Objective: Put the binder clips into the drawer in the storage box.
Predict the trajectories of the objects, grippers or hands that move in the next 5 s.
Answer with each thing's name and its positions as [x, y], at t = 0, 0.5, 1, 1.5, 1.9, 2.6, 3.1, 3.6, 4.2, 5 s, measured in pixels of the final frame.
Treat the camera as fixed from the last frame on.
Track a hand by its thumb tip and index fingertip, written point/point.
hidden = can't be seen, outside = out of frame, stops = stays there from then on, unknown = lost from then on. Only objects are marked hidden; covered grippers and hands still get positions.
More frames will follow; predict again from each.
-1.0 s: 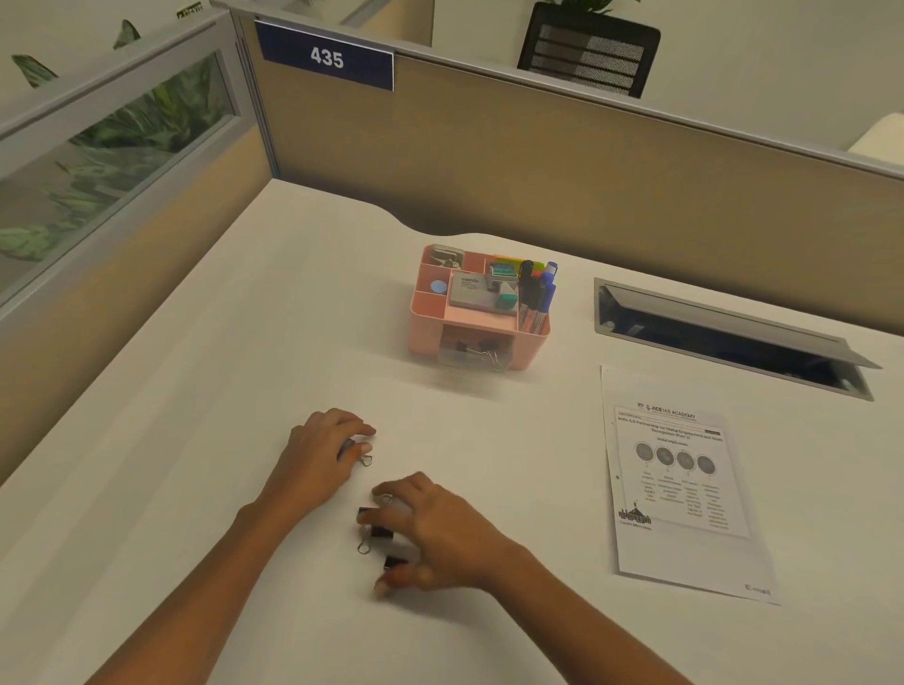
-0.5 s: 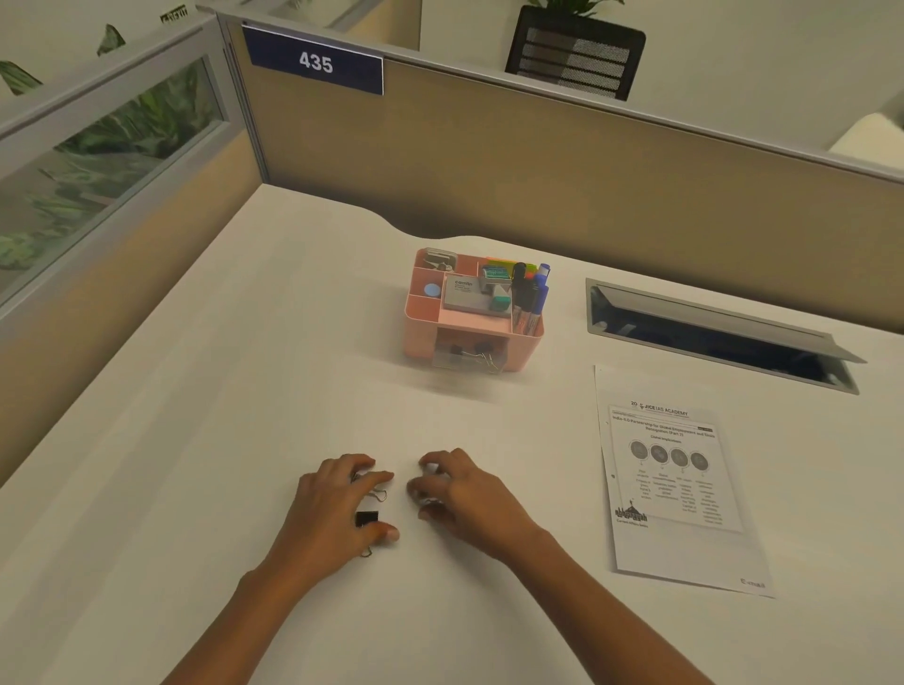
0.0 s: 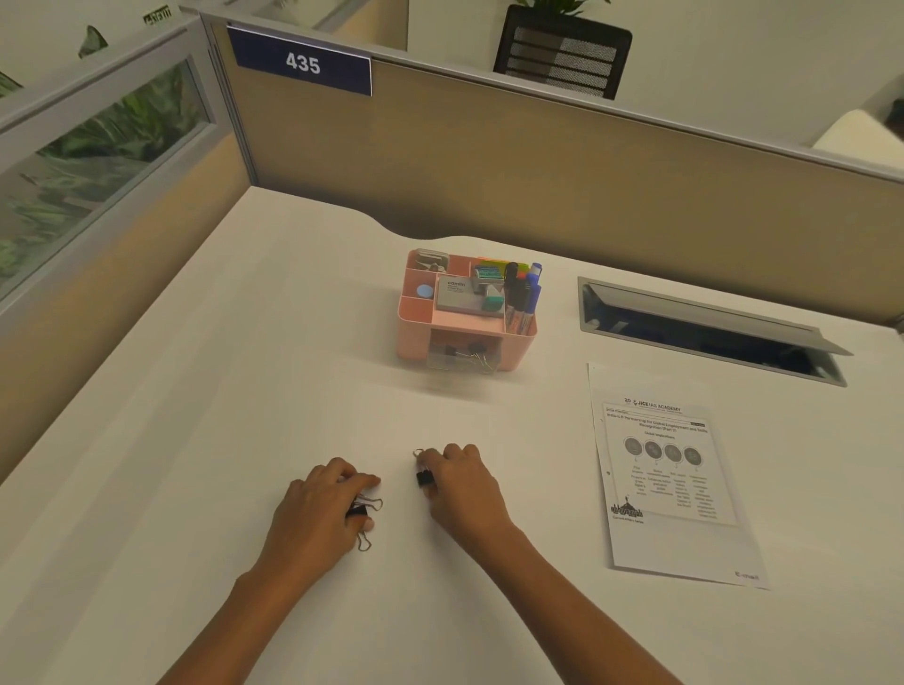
black binder clip: [362, 504] [379, 479] [392, 483] [397, 463] hidden hidden hidden hidden hidden hidden
black binder clip: [360, 528] [390, 496] [402, 497] [409, 493] [414, 499] [421, 425] hidden hidden hidden hidden
black binder clip: [424, 476] [426, 461] [429, 454] [460, 448] [478, 361] [475, 348] hidden hidden hidden hidden
left hand: [370, 512]/[376, 479] [397, 491]/[383, 465] [401, 493]/[391, 465] [416, 498]/[414, 480] [417, 497]/[412, 491] [424, 427]/[426, 418] [474, 344]/[474, 326] [445, 373]/[433, 325] [437, 340]/[433, 316] [434, 361]/[423, 323]
right hand: [439, 477]/[428, 449] [453, 448]/[455, 443] [447, 459]/[444, 448] [466, 451]/[458, 442] [473, 360]/[473, 346] [483, 344]/[482, 330] [493, 341]/[498, 328] [480, 367]/[495, 329] [493, 346]/[501, 322] [484, 363]/[498, 335]

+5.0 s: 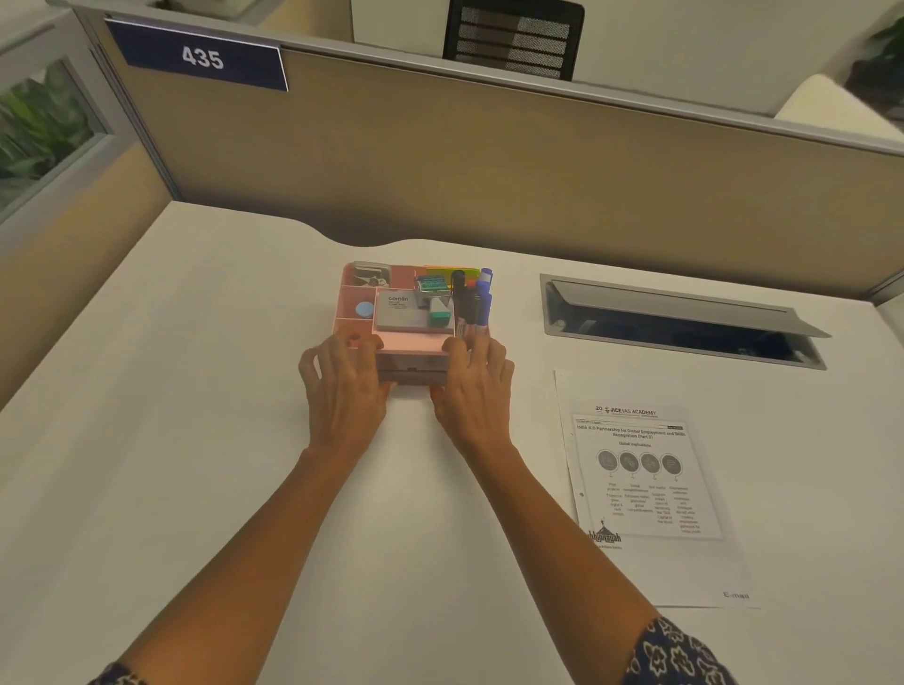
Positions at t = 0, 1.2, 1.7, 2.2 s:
left hand: [380, 387]/[362, 347] [376, 353]/[336, 298] [334, 338]/[342, 343] [327, 333]/[341, 346]
right hand: [437, 384]/[450, 352] [488, 374]/[513, 335] [473, 372]/[486, 343] [465, 373]/[483, 348]

